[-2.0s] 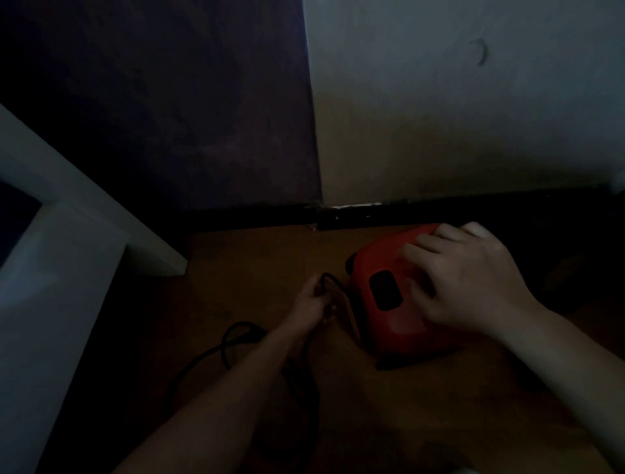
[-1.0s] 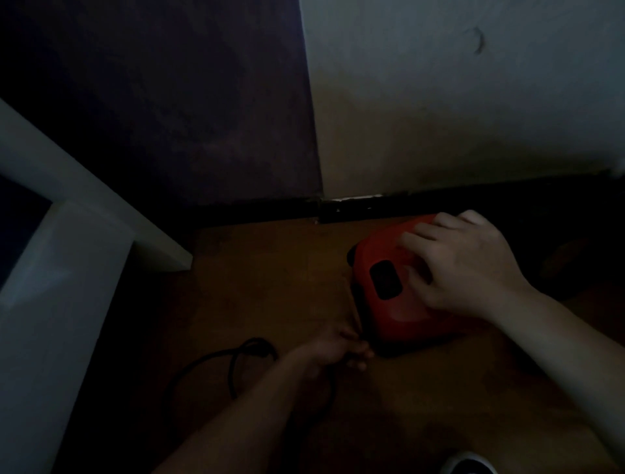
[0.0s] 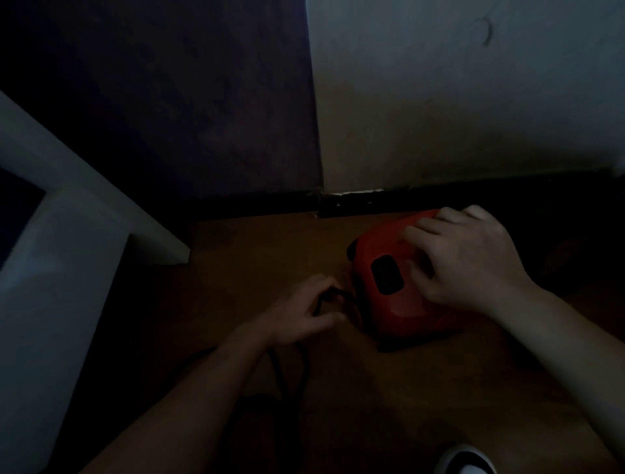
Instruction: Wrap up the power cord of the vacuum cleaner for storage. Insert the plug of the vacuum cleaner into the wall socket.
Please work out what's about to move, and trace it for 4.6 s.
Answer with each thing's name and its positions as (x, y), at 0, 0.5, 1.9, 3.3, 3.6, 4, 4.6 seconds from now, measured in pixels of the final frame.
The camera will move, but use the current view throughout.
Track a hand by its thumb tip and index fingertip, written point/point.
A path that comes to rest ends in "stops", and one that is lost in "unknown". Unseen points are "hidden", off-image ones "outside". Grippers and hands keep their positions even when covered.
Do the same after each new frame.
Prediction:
black power cord with plug: (298, 376) (287, 396) (257, 406) (270, 390) (258, 376) (261, 376) (151, 283)
left hand: (344, 317)/(344, 298) (365, 347)/(365, 365) (227, 322)/(227, 311) (200, 332)/(193, 319) (207, 299)/(209, 300) (229, 274)/(234, 285) (211, 149)/(233, 166)
right hand: (411, 263)/(416, 248) (411, 263)/(415, 247) (263, 327)/(245, 303) (349, 324)/(341, 292) (329, 315)/(327, 289) (317, 311)/(309, 280) (235, 123)/(229, 144)

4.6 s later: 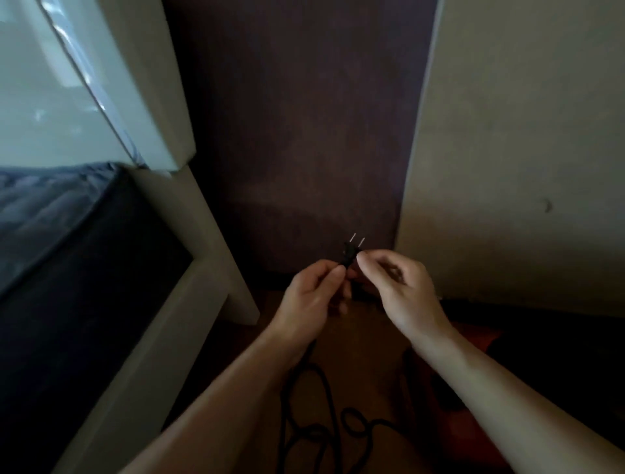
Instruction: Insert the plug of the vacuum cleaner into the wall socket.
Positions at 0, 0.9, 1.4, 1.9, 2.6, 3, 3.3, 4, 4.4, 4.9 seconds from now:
black power cord with plug: (311, 366) (340, 91) (407, 123) (402, 143) (394, 164) (399, 173) (392, 176) (358, 157) (332, 360) (332, 360)
left hand: (340, 269)/(353, 284) outside outside outside outside outside outside outside outside unknown
right hand: (361, 257)/(353, 268) outside outside outside outside outside outside outside outside unknown

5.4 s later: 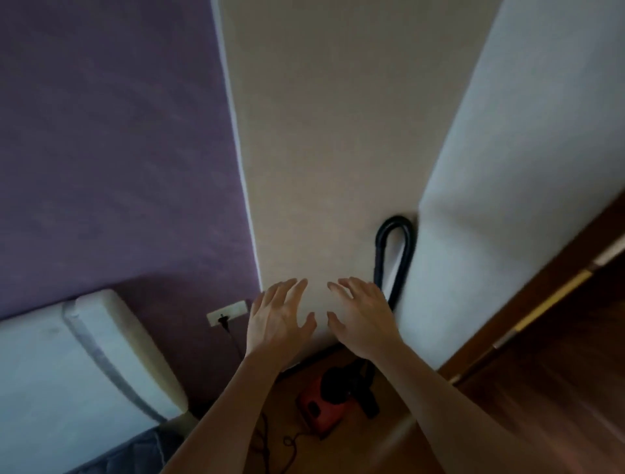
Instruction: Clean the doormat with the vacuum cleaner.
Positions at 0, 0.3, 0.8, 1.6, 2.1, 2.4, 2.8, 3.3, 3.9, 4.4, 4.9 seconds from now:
black vacuum wand with hose and floor nozzle: (379, 269) (379, 269) (379, 269) (382, 275) (389, 283) (401, 298) (418, 332) (454, 442) outside outside outside
left hand: (313, 314)/(302, 281) (355, 291)/(347, 265) (383, 263)/(375, 247) (374, 262)/(367, 247) (395, 265)/(390, 258) (412, 277)/(402, 272) (425, 301)/(411, 296) (443, 400)/(440, 403) outside outside outside
right hand: (329, 313)/(331, 284) (389, 296)/(393, 273) (408, 269)/(407, 256) (371, 258)/(374, 259) (377, 280)/(376, 272) (387, 296)/(388, 294) (402, 332)/(408, 325) (440, 442)/(440, 437) outside outside outside

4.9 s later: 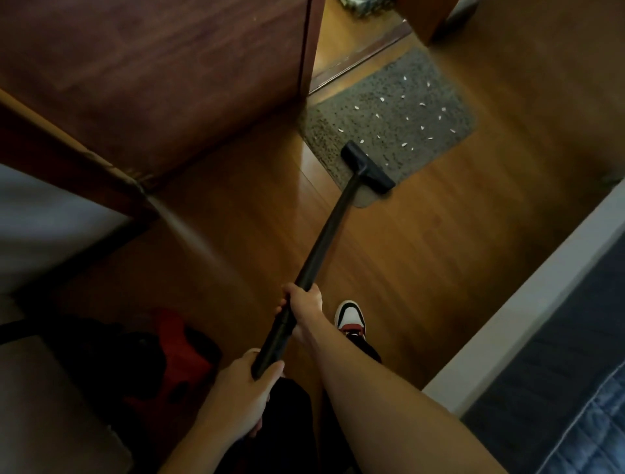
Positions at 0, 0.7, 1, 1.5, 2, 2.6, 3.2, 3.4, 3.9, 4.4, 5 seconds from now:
black vacuum wand with hose and floor nozzle: (312, 264) (288, 282) (273, 294) (276, 312) (283, 326) (286, 332) (284, 310) (282, 304) (311, 251) (327, 234) (337, 206)
left hand: (282, 358)/(276, 377) (256, 368)/(251, 369) (241, 378)/(239, 375) (199, 408)/(183, 401) (208, 404)/(175, 399) (213, 391)/(172, 395) (217, 370)/(196, 362) (252, 354)/(256, 356) (289, 321)/(286, 322) (305, 295)/(308, 303) (320, 260)/(318, 271)
right hand: (282, 293)/(293, 286) (265, 309)/(286, 294) (251, 322)/(267, 313) (257, 341)/(271, 329) (266, 350)/(279, 339) (273, 356)/(279, 347) (264, 348)/(273, 340) (261, 336)/(274, 332) (288, 286)/(295, 280) (301, 271)/(312, 263) (313, 231)/(327, 221)

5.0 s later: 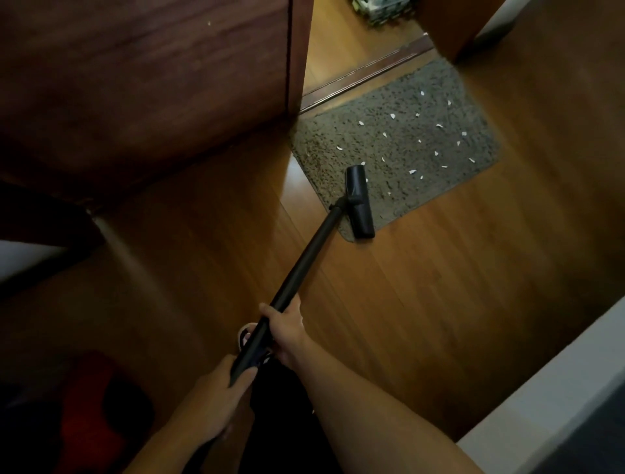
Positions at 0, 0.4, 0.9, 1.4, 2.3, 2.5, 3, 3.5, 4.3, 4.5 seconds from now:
black vacuum wand with hose and floor nozzle: (296, 277) (296, 260) (311, 220) (314, 223) (302, 243) (325, 226) (347, 196) (289, 224) (294, 208) (309, 194)
left hand: (254, 362)/(253, 373) (254, 337)/(248, 361) (288, 285)/(290, 303) (292, 285)/(289, 306) (275, 304)/(276, 314) (306, 279)/(306, 294) (334, 242)/(334, 259) (267, 284)/(271, 300) (278, 261)/(281, 277) (296, 240)/(296, 257)
right hand: (260, 309)/(286, 290) (263, 284)/(291, 267) (288, 248)/(311, 232) (291, 247)/(314, 232) (274, 276)/(299, 254) (301, 255)/(323, 235) (324, 222)/(342, 204) (262, 254)/(290, 234) (271, 236)/(291, 217) (287, 219)/(306, 203)

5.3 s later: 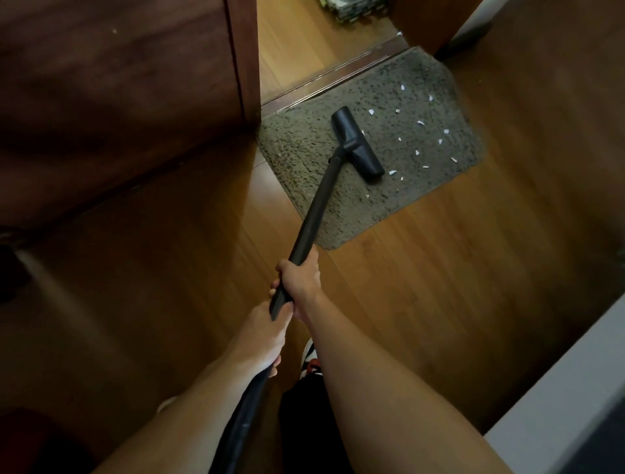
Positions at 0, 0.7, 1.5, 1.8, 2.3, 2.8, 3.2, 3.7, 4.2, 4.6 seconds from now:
black vacuum wand with hose and floor nozzle: (308, 237) (249, 300) (312, 278) (344, 258) (361, 247) (284, 282) (261, 267) (315, 214) (345, 176) (335, 188)
left hand: (289, 301)/(289, 320) (202, 395)/(197, 397) (281, 353)/(274, 349) (319, 323)/(309, 331) (339, 307)/(334, 313) (249, 361)/(251, 373) (220, 348)/(224, 351) (295, 281)/(296, 292) (332, 234)/(331, 248) (321, 244)/(323, 258)
right hand: (280, 268)/(303, 244) (209, 341)/(248, 310) (280, 308)/(309, 285) (315, 284)/(340, 265) (334, 273)/(354, 257) (255, 314)/(286, 288) (229, 303)/(260, 279) (288, 250)/(312, 228) (321, 212)/(342, 193) (311, 220)/(336, 201)

